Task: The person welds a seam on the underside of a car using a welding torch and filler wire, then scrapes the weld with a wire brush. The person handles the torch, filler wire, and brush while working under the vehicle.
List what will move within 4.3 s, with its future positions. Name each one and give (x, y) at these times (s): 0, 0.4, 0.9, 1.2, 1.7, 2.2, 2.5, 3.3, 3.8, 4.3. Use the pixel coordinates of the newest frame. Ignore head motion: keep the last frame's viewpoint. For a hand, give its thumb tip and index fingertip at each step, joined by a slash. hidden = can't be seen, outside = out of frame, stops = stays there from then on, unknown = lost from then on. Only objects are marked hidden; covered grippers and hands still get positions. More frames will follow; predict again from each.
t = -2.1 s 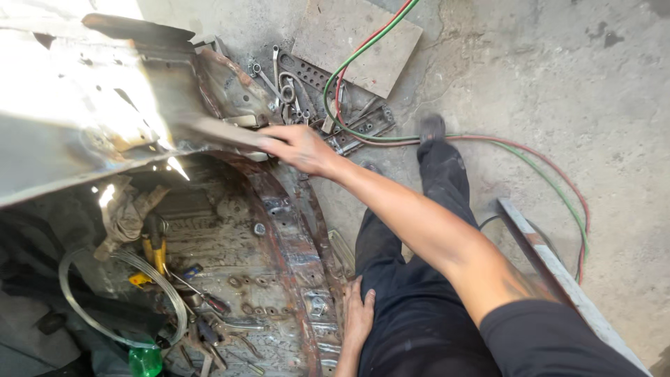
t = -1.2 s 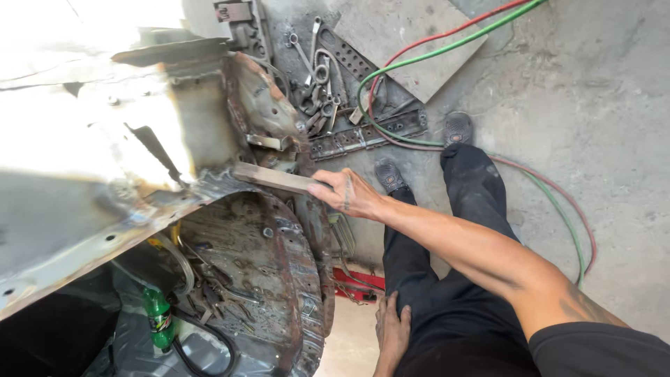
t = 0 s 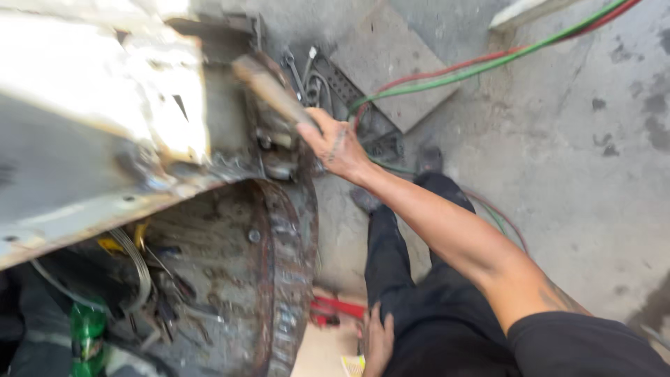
wooden-handled wire brush: (281, 97) (354, 233) (298, 58) (295, 106) (302, 124) (273, 99) (263, 91) (319, 98) (341, 268) (328, 221)
left hand: (391, 315)/(376, 301) (386, 321)/(373, 306) (392, 324)/(378, 309) (400, 317)/(385, 303) (407, 313)/(393, 300) (389, 294)/(375, 281) (382, 303)/(369, 287) (395, 301)/(384, 290) (456, 313)/(442, 307) (466, 329)/(455, 322)
right hand: (301, 123)/(303, 109) (368, 245)/(370, 233) (310, 67)/(310, 47) (320, 111)/(306, 95) (308, 127)/(305, 110) (279, 101)/(276, 87) (275, 107)/(273, 90) (339, 117)/(334, 107) (355, 270)/(344, 255) (338, 220)/(341, 228)

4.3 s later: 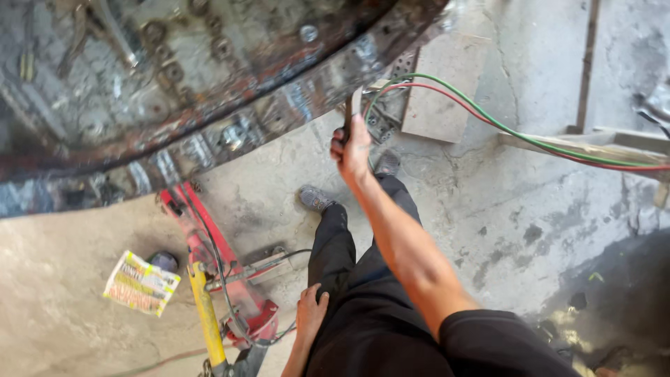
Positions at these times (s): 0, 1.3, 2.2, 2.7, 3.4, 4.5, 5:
wooden-handled wire brush: (354, 110) hidden (256, 191) (176, 138) (170, 174) (144, 169) (171, 165)
left hand: (324, 292)/(317, 283) (427, 266)/(419, 257) (282, 206)/(284, 199) (214, 147)/(206, 146) (192, 169)/(179, 181) (189, 167)/(170, 174) (216, 173)/(200, 174)
right hand: (364, 119)/(354, 128) (351, 108)/(361, 100) (384, 228)/(372, 211) (388, 170)/(370, 155) (382, 157)/(367, 143) (373, 160)/(362, 147) (374, 155)/(361, 143)

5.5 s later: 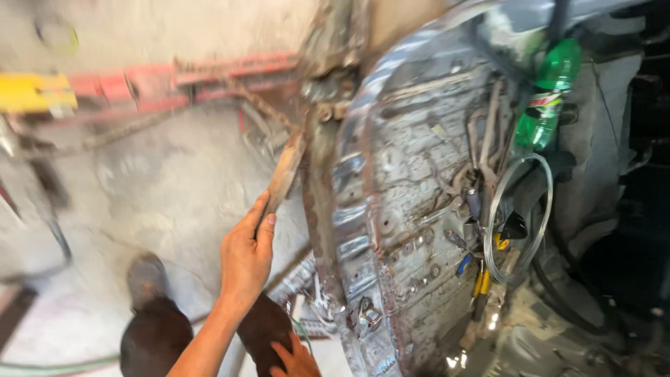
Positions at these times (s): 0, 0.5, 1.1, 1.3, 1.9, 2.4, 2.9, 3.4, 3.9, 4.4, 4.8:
wooden-handled wire brush: (282, 178) (304, 30) (344, 18) (341, 56) (341, 87) (377, 83) (345, 82) outside outside outside outside
left hand: (269, 218)/(263, 192) (294, 51)/(299, 41) (331, 53)/(324, 37) (328, 75)/(324, 65) (318, 116)/(321, 90) (333, 120)/(340, 105) (327, 109)/(328, 87) outside outside (312, 4)/(324, 22) outside
right hand: (270, 355)/(276, 333) outside/(285, 351) outside/(272, 361) (270, 367)/(271, 343) (315, 371)/(313, 357) outside outside/(316, 357) (304, 351)/(307, 327) (316, 346)/(316, 328) (333, 353)/(335, 333) (298, 296)/(306, 280)

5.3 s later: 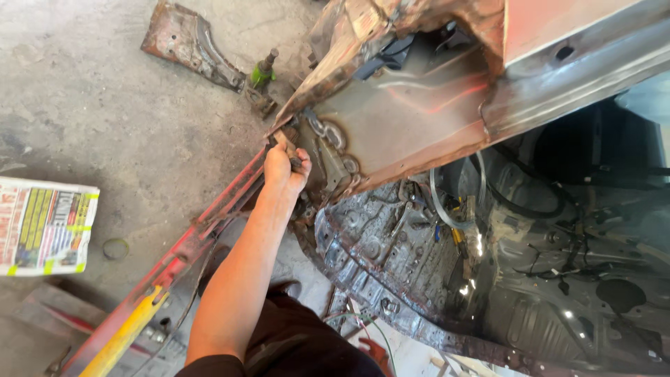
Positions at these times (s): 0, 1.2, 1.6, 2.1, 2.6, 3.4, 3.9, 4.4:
wooden-handled wire brush: (287, 147) (278, 202) (267, 191) (254, 250) (316, 311) (382, 255) (379, 228) (387, 238)
left hand: (283, 139)/(288, 143) (281, 217)/(277, 199) (263, 213)/(262, 194) (259, 256)/(257, 258) (292, 333)/(293, 319) (350, 264)/(362, 245) (345, 225)/(359, 220) (339, 341)/(341, 341)
right hand: (344, 331)/(346, 318) (357, 355)/(356, 343) outside/(343, 370) (352, 366)/(351, 354) outside/(367, 375) outside outside/(370, 370) outside

